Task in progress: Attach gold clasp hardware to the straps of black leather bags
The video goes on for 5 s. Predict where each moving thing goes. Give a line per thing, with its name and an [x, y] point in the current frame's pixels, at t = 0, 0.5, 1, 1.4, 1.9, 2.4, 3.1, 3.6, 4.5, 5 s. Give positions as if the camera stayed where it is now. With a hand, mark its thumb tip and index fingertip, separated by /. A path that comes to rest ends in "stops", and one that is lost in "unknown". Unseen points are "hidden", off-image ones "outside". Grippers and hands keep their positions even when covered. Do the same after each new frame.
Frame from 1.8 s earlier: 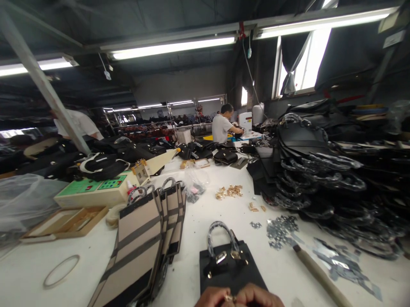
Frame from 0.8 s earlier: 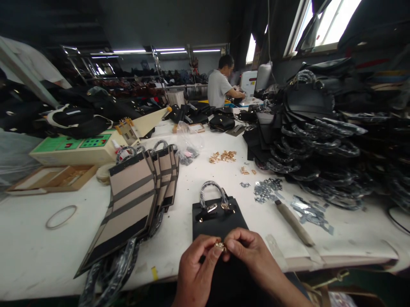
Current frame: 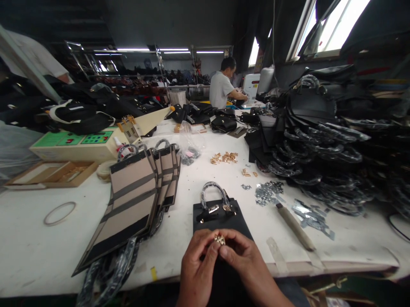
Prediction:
black leather bag with plastic-wrapped handles: [220, 223] [213, 248] [215, 243] [219, 237] [215, 235] [213, 233] [216, 234] [219, 239] stops
small gold clasp hardware: [220, 240] [216, 221] [216, 208] [225, 206] [219, 205] hidden hidden hidden [217, 211] [217, 211]
left hand: [216, 245]/[219, 236] [203, 222]/[197, 208] [202, 205]/[205, 202] [200, 205]/[206, 201] stops
right hand: [221, 249]/[217, 239] [216, 223]/[215, 219] [217, 211]/[215, 208] [227, 208]/[220, 203] [221, 208]/[217, 205] [219, 209]/[214, 207] [220, 209]/[215, 207] [224, 211]/[217, 209] [220, 212]/[219, 212] [219, 214]/[215, 212]

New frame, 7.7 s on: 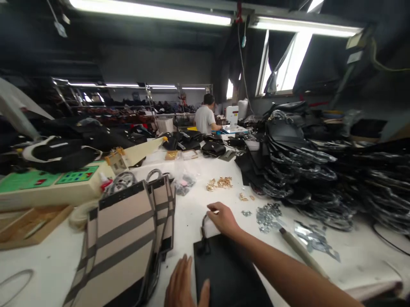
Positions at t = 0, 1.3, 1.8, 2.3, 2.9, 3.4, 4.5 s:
black leather bag with plastic-wrapped handles: [227, 275] [230, 296] [228, 304] [227, 302] outside outside [216, 301]
small gold clasp hardware: hidden [225, 247] [221, 251] [211, 252] [205, 257] [207, 258] [203, 259]
right hand: [210, 210]/[208, 205] [225, 252]/[226, 246] [221, 258]/[221, 250] [210, 259]/[210, 256] [204, 263]/[207, 262] [205, 261]/[209, 262] [201, 263]/[204, 260]

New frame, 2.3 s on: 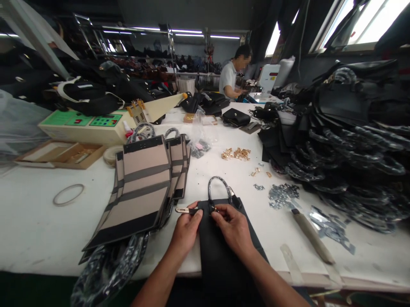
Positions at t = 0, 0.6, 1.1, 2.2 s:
black leather bag with plastic-wrapped handles: [223, 247] [216, 250] [216, 251] [214, 244]
small gold clasp hardware: [215, 208] [209, 211] [211, 211] [206, 211]
right hand: [214, 213]/[213, 211] [207, 215]/[210, 214] [209, 213]/[212, 215] [204, 214]/[207, 213]

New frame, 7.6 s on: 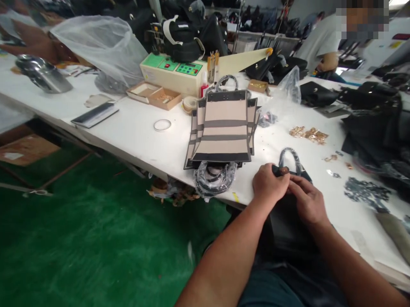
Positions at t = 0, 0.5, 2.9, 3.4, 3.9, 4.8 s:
black leather bag with plastic-wrapped handles: [290, 215] [294, 208] hidden hidden [325, 195] [324, 207]
right hand: [287, 181]/[283, 176] [297, 176]/[289, 175] unknown

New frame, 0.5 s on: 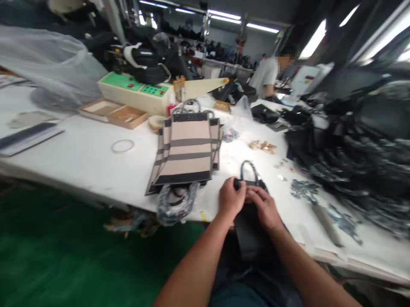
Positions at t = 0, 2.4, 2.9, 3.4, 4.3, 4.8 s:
black leather bag with plastic-wrapped handles: [253, 222] hidden hidden [274, 205] [276, 216] [273, 215]

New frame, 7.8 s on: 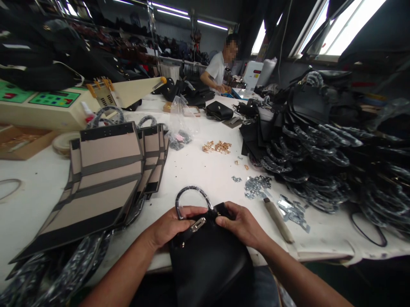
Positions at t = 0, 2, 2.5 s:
black leather bag with plastic-wrapped handles: [208, 253] [221, 247] [211, 219]
left hand: [197, 223]/[204, 211] [196, 213]/[203, 201] [198, 197]/[197, 199]
right hand: [217, 219]/[220, 219] [226, 219]/[224, 211] [227, 179]/[226, 176]

